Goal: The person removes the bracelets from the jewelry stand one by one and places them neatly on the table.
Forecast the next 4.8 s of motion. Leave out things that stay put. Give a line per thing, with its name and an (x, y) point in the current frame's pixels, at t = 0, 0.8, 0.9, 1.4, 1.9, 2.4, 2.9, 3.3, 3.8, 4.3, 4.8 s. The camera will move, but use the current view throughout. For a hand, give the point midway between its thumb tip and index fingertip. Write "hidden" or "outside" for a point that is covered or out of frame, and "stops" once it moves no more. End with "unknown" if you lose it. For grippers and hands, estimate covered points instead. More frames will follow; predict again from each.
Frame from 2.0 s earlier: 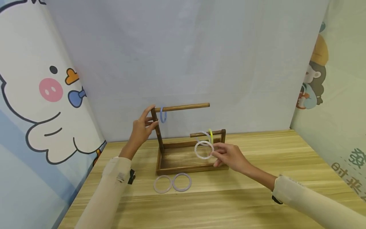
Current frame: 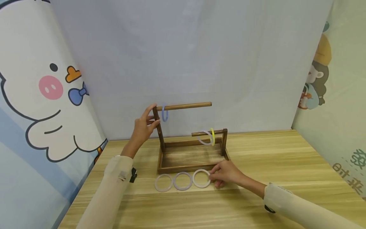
right hand: (206, 173) (206, 173) (206, 170) (204, 163) (199, 156) (191, 152) (182, 148) (179, 146) (176, 139) (173, 134) (170, 129)

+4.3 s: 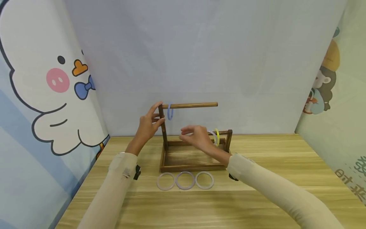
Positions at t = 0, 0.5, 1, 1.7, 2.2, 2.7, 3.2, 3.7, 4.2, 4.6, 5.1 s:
blue bracelet: (170, 112) (170, 112) (170, 112) (170, 112) (170, 112) (171, 112) (172, 112) (177, 111) (183, 111) (186, 111) (193, 112)
right hand: (177, 133) (175, 127) (171, 122) (165, 117) (165, 117) (166, 116) (171, 114) (178, 114) (183, 113) (186, 113) (193, 113)

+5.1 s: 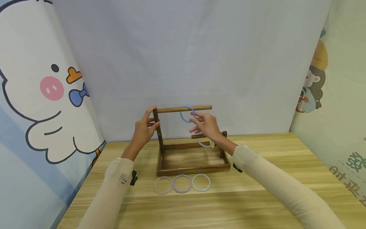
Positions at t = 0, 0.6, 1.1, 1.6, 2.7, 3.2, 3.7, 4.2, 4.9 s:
blue bracelet: (188, 114) (197, 113) (202, 114) (207, 113) (216, 112) (219, 117) (222, 127) (223, 141) (219, 163)
right hand: (187, 116) (196, 116) (201, 115) (205, 115) (215, 114) (219, 119) (221, 128) (223, 140) (221, 161)

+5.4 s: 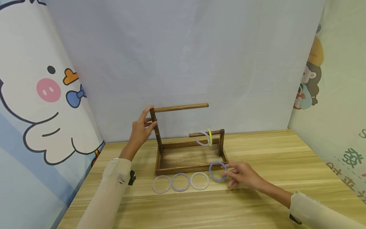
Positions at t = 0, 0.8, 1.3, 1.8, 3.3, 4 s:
right hand: (220, 167) (220, 172) (220, 173) (220, 172) (204, 153) (206, 147)

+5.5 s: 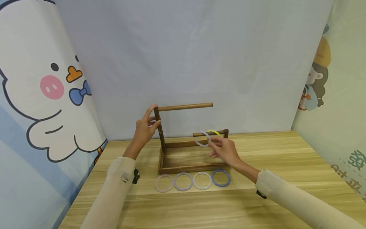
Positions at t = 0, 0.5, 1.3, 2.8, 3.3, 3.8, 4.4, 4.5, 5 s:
pale lavender bracelet: (202, 139) (197, 139) (192, 143) (176, 183) (175, 190) (175, 197) (176, 200) (175, 200) (173, 201)
right hand: (204, 141) (200, 140) (195, 143) (181, 177) (181, 183) (181, 187) (180, 186) stops

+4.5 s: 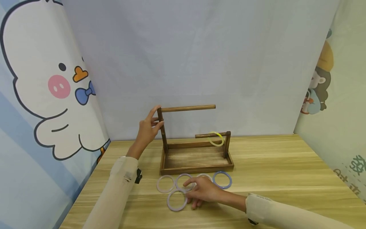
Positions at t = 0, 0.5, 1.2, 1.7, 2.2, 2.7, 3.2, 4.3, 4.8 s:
right hand: (182, 186) (180, 186) (182, 185) (193, 173) (209, 161) (217, 152) (218, 147) (214, 144) (210, 144)

